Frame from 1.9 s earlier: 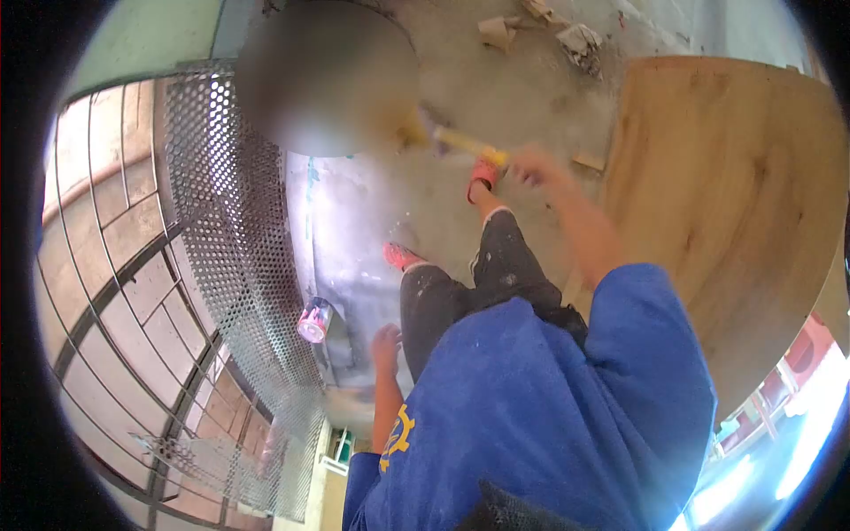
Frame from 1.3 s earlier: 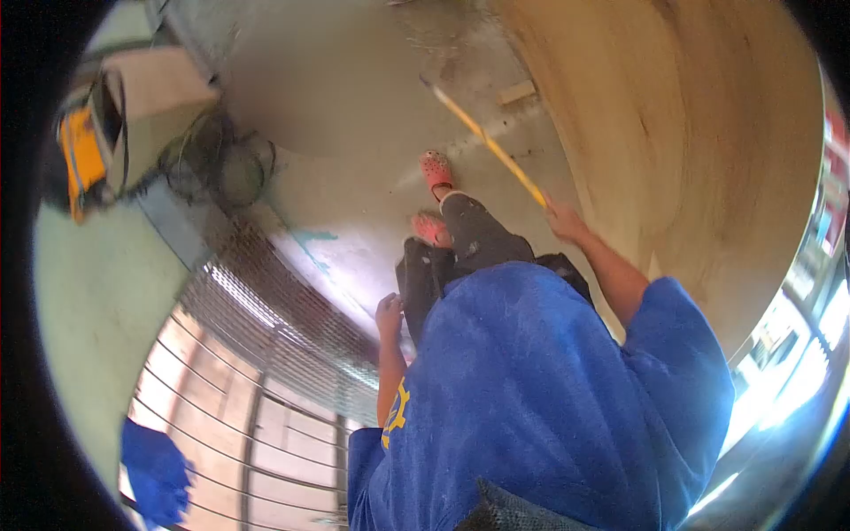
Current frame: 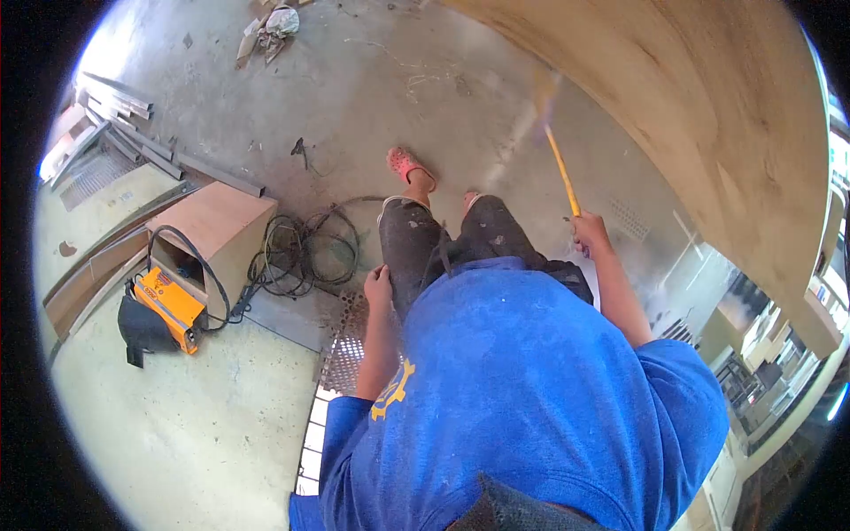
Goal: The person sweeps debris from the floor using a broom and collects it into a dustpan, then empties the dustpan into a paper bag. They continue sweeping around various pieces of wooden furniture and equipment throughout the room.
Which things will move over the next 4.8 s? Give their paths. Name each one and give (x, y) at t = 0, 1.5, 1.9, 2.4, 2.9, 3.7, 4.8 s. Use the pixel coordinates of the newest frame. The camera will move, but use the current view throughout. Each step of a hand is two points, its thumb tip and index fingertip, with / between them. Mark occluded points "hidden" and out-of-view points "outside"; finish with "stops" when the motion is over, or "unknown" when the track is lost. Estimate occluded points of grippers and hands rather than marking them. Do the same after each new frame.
yellow-handled broom: (556, 153) outside (297, 157) (259, 29) (201, 107) (152, 149) (199, 0)
crumpled newspaper wad: (279, 27) (279, 27) (279, 27) (210, 49) outside stops
left hand: (386, 266)/(384, 266) (433, 196)/(436, 200) (500, 238)/(499, 238) (436, 192)/(441, 198) (334, 200)/(342, 206) (250, 225)/(258, 226) (162, 132)/(167, 138)
right hand: (571, 212)/(571, 213) outside (341, 118)/(342, 122) outside (233, 63)/(237, 65) (162, 124)/(169, 123) outside

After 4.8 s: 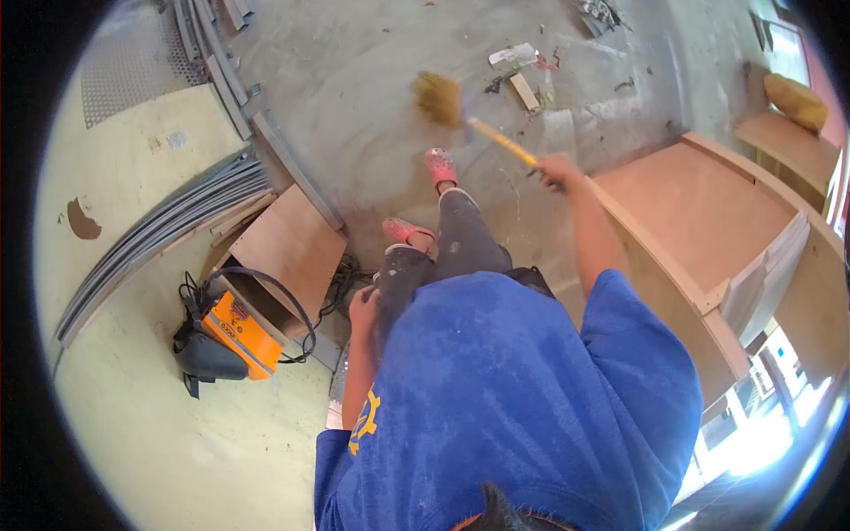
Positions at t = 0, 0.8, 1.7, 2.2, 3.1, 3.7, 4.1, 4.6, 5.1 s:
yellow-handled broom: (489, 133) (234, 140) (229, 25) outside outside outside outside hidden hidden
left hand: (377, 291)/(371, 287) (288, 251)/(287, 248) (222, 205)/(229, 208) (215, 115)/(221, 119) (200, 62)/(203, 67) (161, 58)/(167, 61) (149, 70)/(153, 74) outside outside
right hand: (538, 166)/(535, 170) (271, 144)/(276, 145) (254, 19)/(256, 23) outside outside outside outside unknown

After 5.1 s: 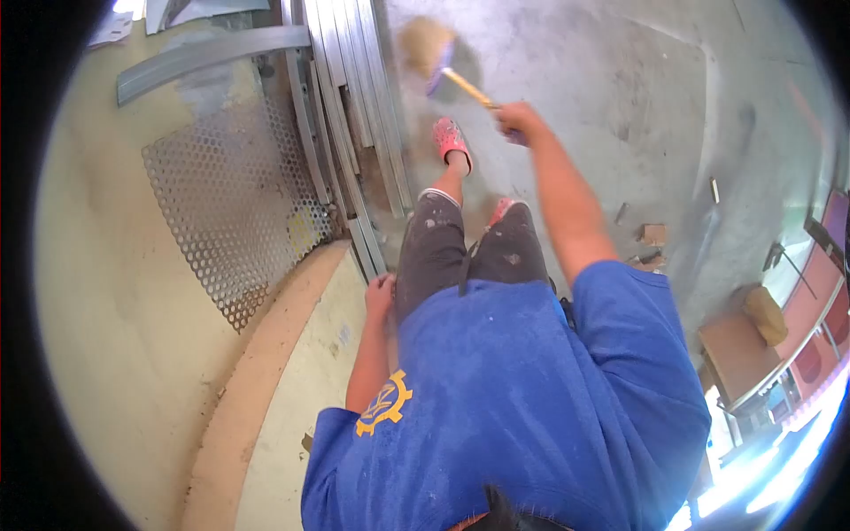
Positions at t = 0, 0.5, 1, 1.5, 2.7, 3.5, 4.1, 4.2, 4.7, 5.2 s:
yellow-handled broom: (461, 82) (448, 11) (682, 89) (722, 65) (705, 179) (649, 252) (690, 255) (705, 256) (747, 298) (660, 301)
flat brown cardboard scrap: (653, 234) (653, 234) (653, 234) (653, 234) (653, 234) (653, 234) (653, 234) (653, 234) (726, 268) (735, 255)
left hand: (392, 274)/(394, 274) (391, 229)/(388, 230) (482, 204)/(469, 204) (584, 170)/(569, 166) (636, 119)/(623, 112) (720, 88)/(712, 79) (770, 158)/(765, 149) (776, 168)/(771, 158) (786, 193)/(782, 183) (780, 222)/(777, 213)
right hand: (496, 111)/(495, 118) (505, 70)/(499, 64) (706, 133)/(702, 133) (725, 133)/(723, 124) (701, 218)/(696, 217) (625, 263)/(614, 262) (702, 240)/(700, 244) (719, 241)/(718, 242) (746, 285)/(745, 283) (668, 287)/(670, 287)

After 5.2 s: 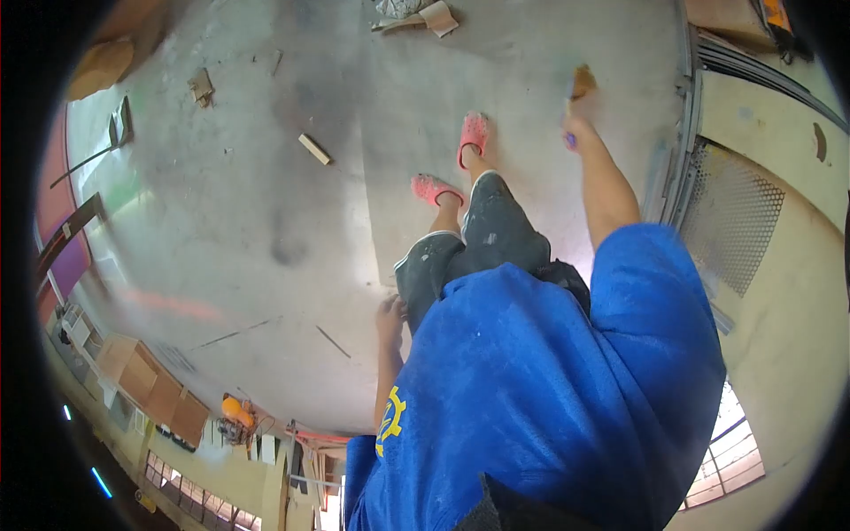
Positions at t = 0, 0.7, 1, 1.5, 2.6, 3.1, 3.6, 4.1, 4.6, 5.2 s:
yellow-handled broom: (571, 106) outside (594, 17) outside outside outside outside outside outside hidden
crumpled newspaper wad: (398, 7) (398, 7) (398, 7) outside (262, 35) stops
folded brown and white paper scrap: (433, 19) (345, 12) (316, 33) stops
left hand: (399, 299)/(399, 296) (408, 209)/(403, 210) (378, 135)/(373, 142) (317, 87)/(320, 95) (435, 1)/(423, 11) outside/(405, 7) (350, 9)/(349, 21) outside outside outside
right hand: (558, 126)/(558, 128) (571, 72)/(560, 50) (607, 62)/(605, 61) outside outside outside outside outside outside unknown

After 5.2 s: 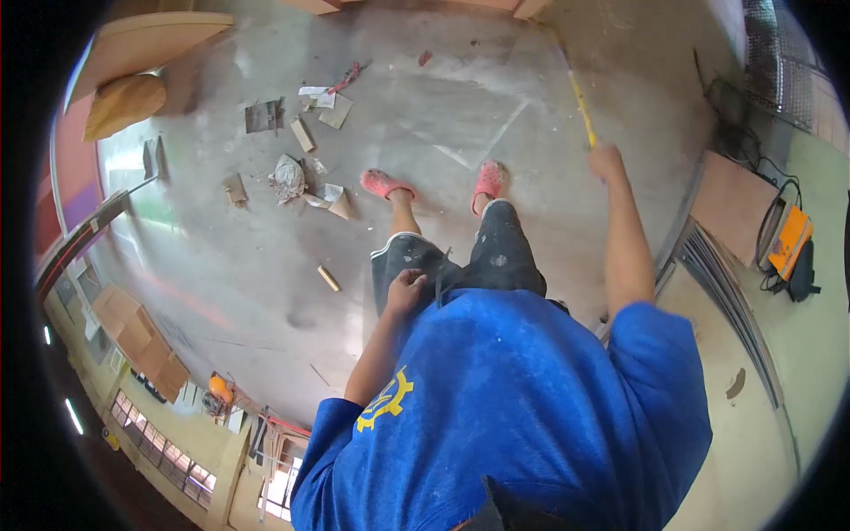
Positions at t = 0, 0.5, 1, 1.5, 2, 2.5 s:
yellow-handled broom: (578, 93) (338, 108) (277, 118) (459, 108) (296, 169) (239, 129)
left hand: (422, 277)/(418, 273) (320, 261)/(323, 259) (313, 270)/(318, 268) (346, 274)/(345, 270) (309, 285)/(314, 283) (288, 293)/(295, 291)
right hand: (588, 151)/(590, 147) (382, 160)/(385, 147) (297, 154)/(303, 148) (513, 175)/(514, 166) (301, 210)/(308, 212) (289, 169)/(290, 156)

